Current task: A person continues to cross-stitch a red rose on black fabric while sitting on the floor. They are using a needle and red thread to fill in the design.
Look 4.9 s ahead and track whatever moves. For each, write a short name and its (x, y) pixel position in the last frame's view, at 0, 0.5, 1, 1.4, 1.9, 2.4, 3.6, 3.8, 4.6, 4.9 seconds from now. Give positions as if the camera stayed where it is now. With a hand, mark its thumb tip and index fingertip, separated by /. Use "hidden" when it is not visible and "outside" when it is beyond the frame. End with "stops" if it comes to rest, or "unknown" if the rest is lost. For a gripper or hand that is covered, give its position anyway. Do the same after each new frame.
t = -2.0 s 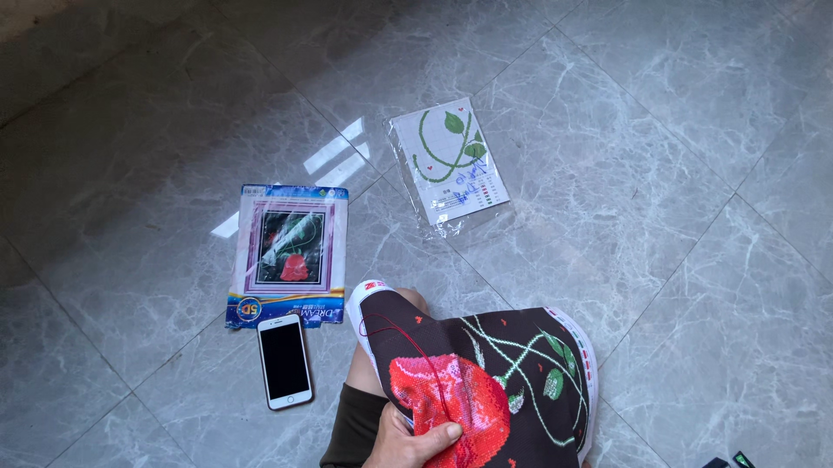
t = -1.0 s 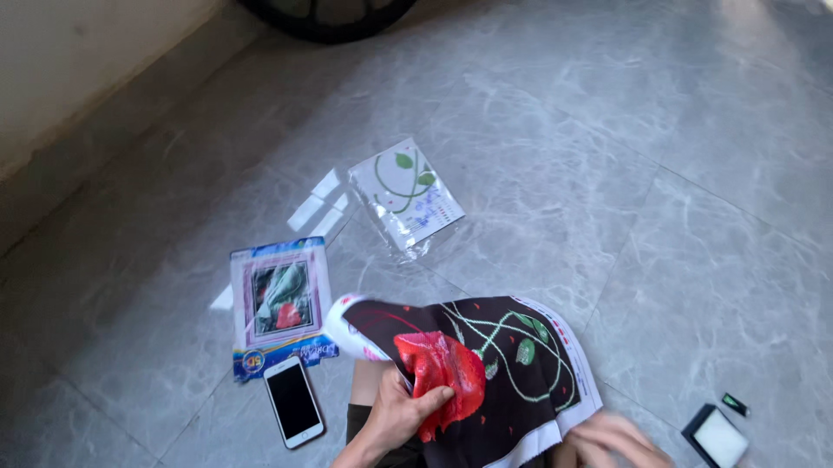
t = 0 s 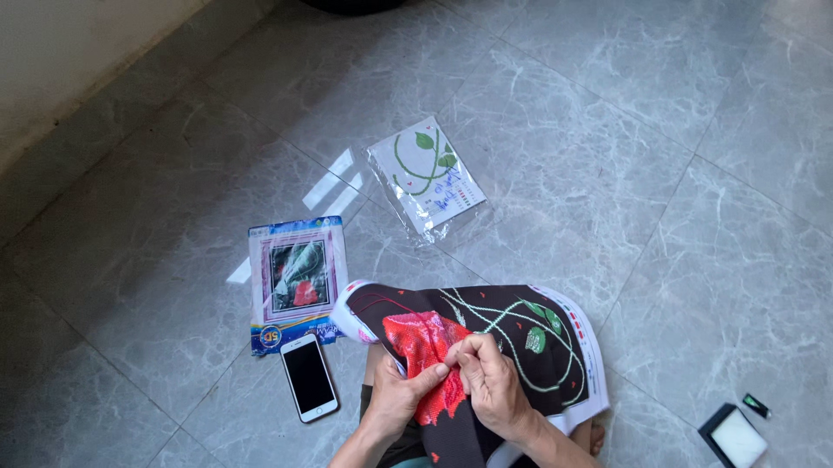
needle with red thread: (450, 364) (464, 345) (696, 248) (572, 316) (435, 390) (440, 401) stops
left hand: (448, 365)/(442, 358) (455, 384)/(449, 359) (435, 395)/(425, 361) (424, 400)/(401, 355) (420, 404)/(409, 368) (427, 395)/(416, 392) (428, 405)/(424, 385) stops
right hand: (464, 354)/(457, 361) (476, 322)/(475, 331) (779, 213)/(769, 238) unknown

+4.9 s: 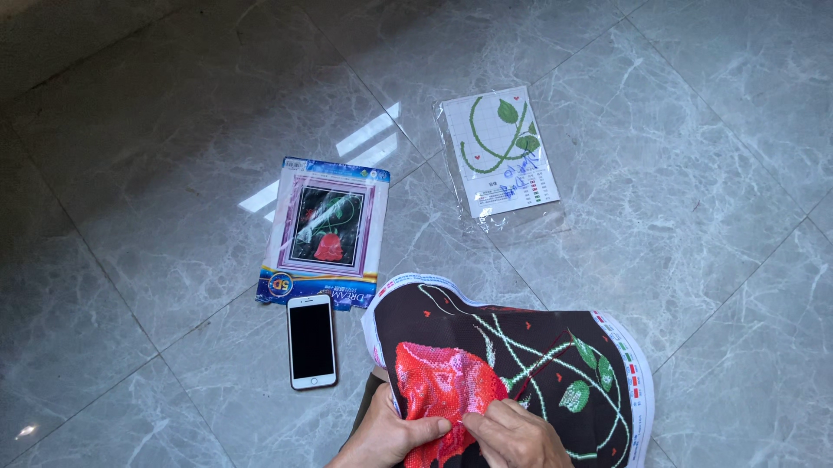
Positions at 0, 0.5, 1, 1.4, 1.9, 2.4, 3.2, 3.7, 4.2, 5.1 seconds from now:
black cross-stitch fabric with red rose: (506, 380) (506, 381) (508, 378) (508, 379) (511, 379) (515, 375) (518, 377) (518, 380) (522, 390) (514, 406)
needle with red thread: (462, 419) (461, 423) (462, 421) (461, 422) (463, 422) (467, 421) (471, 422) (473, 433) (485, 407) (502, 330)
left hand: (453, 423)/(452, 392) (455, 423)/(451, 403) (455, 416)/(454, 399) (451, 419)/(449, 400) (454, 419)/(453, 392) (456, 416)/(458, 386) (461, 418)/(463, 390) (467, 428)/(465, 402) (486, 411)/(453, 406) (475, 421)/(471, 384)
right hand: (474, 423)/(465, 418) (465, 425)/(466, 425) (469, 422)/(466, 422) (467, 425)/(461, 420) (472, 425)/(464, 419) (471, 431)/(468, 422) (475, 432)/(471, 422) (473, 436)/(480, 432) (490, 409)/(486, 404) (506, 325)/(502, 336)

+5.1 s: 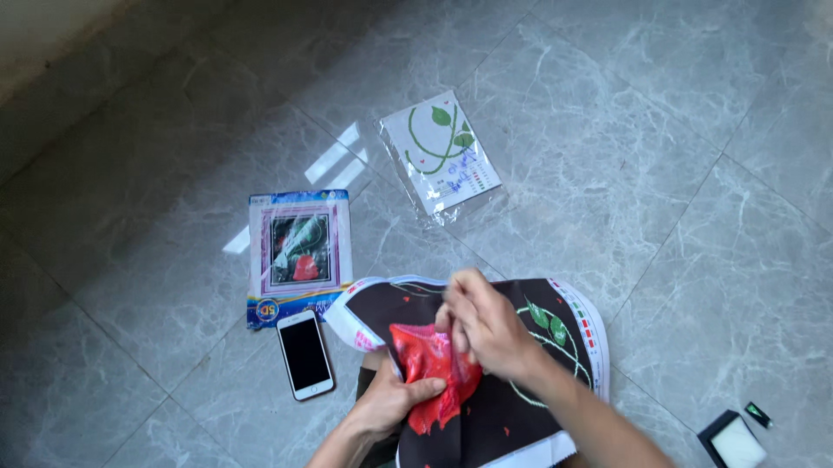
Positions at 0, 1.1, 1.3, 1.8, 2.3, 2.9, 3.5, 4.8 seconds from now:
black cross-stitch fabric with red rose: (479, 364) (478, 366) (479, 366) (473, 360) (478, 358) (478, 354) (477, 356) (486, 340)
needle with red thread: (446, 299) (616, 18) (636, 20) (449, 360) (468, 379) (461, 401) (456, 398) hidden
left hand: (447, 382)/(442, 355) (436, 399)/(437, 362) (436, 403)/(437, 365) (431, 393)/(433, 361) (436, 389)/(437, 371) (445, 400)/(442, 369) (445, 400)/(444, 377) (443, 358)/(437, 343)
right hand: (448, 294)/(448, 304) (620, 3)/(584, 43) (652, 6)/(611, 37) (465, 378)/(444, 360) (473, 383)/(470, 385) (468, 406)/(463, 403) (478, 400)/(460, 393) unknown

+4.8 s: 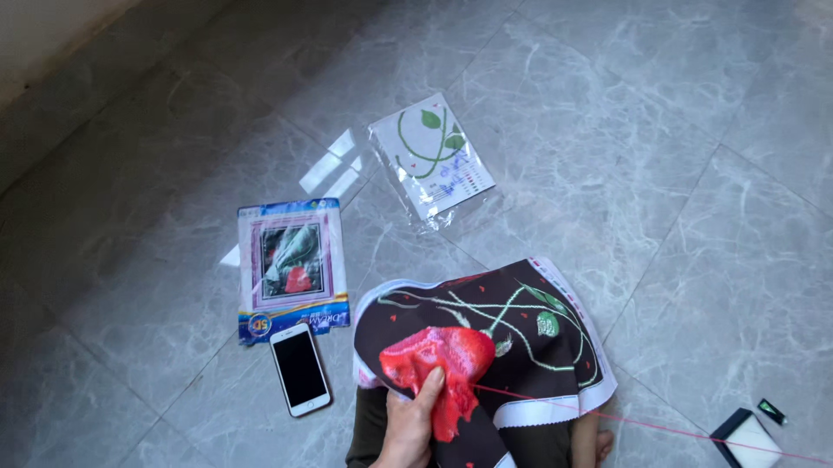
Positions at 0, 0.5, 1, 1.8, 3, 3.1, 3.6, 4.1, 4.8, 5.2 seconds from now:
black cross-stitch fabric with red rose: (482, 351) (460, 334) (484, 344) (483, 348) (482, 348) (482, 349) (485, 357) (493, 354) stops
needle with red thread: hidden hidden (524, 427) (486, 432) (481, 421) (481, 421) (484, 420) (493, 421) (503, 418) (503, 418)
left hand: (436, 371)/(431, 356) (441, 320)/(450, 314) (470, 411)/(461, 380) (468, 419)/(459, 389) (468, 423)/(461, 396) (468, 423)/(458, 396) (469, 430)/(462, 419) (477, 419)/(481, 400) (488, 414)/(493, 398) (491, 413)/(493, 396)

